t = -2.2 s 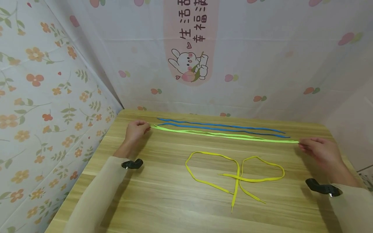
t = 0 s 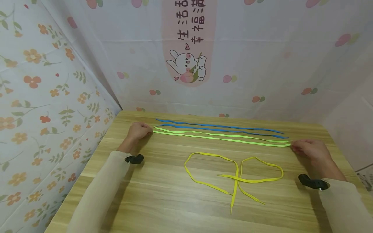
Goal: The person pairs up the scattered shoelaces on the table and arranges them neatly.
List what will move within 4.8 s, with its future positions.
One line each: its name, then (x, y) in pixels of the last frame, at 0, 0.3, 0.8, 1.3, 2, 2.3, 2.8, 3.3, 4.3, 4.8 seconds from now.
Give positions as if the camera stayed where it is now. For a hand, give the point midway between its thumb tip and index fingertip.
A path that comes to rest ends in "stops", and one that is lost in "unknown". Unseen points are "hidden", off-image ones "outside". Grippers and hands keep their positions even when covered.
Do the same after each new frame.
left hand: (152, 131) (153, 133) (151, 133) (151, 132) (152, 133) (151, 133) (150, 129) (164, 133) (219, 184) (225, 193)
right hand: (295, 144) (294, 144) (294, 146) (294, 146) (295, 145) (295, 145) (299, 147) (298, 149) (241, 190) (234, 209)

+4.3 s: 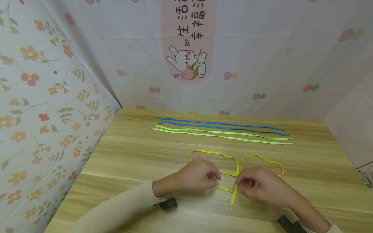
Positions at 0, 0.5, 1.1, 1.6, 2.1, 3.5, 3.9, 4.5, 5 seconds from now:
yellow shoelace: (204, 151) (204, 151) (203, 151) (203, 151) (205, 151) (214, 173) (216, 182) (222, 188) (221, 181)
left hand: (219, 182) (225, 190) (224, 192) (220, 192) (215, 182) (197, 165) (187, 158) (163, 146) (150, 138)
right hand: (242, 188) (234, 207) (236, 203) (236, 205) (242, 196) (261, 178) (272, 176) (300, 169) (311, 163)

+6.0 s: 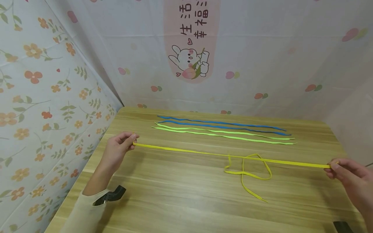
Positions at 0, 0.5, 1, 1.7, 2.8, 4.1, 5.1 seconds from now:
yellow shoelace: (227, 155) (231, 153) (232, 142) (227, 136) (225, 142) stops
left hand: (139, 137) (138, 136) (142, 129) (150, 126) (156, 131) (156, 135) (152, 134)
right hand: (335, 165) (339, 166) (337, 154) (318, 143) (301, 144) (298, 148) (301, 149)

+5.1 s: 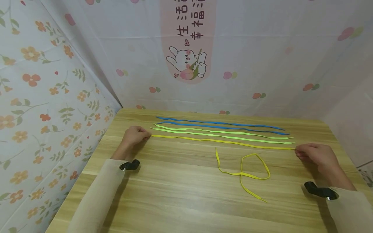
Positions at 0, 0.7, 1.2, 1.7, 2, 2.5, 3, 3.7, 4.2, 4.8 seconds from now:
yellow shoelace: (263, 162) (263, 162) (263, 162) (263, 162) (263, 162) (263, 162) (264, 162) (258, 158) (249, 154) (235, 160)
left hand: (150, 135) (150, 137) (180, 147) (208, 153) (216, 151) (217, 153) (213, 156) (198, 156) (179, 148) (165, 146)
right hand: (299, 148) (302, 155) (288, 166) (272, 186) (268, 194) (265, 201) (264, 201) (270, 193) (286, 180) (293, 172)

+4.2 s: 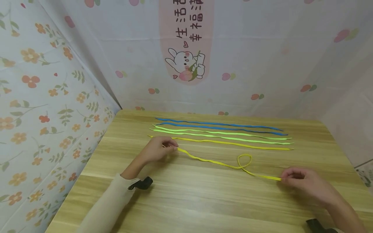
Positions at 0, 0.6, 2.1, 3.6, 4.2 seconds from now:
yellow shoelace: (247, 155) (233, 160) (223, 148) stops
left hand: (178, 149) (164, 147) (149, 138) (152, 141) unknown
right hand: (284, 180) (291, 172) (307, 155) (298, 155) unknown

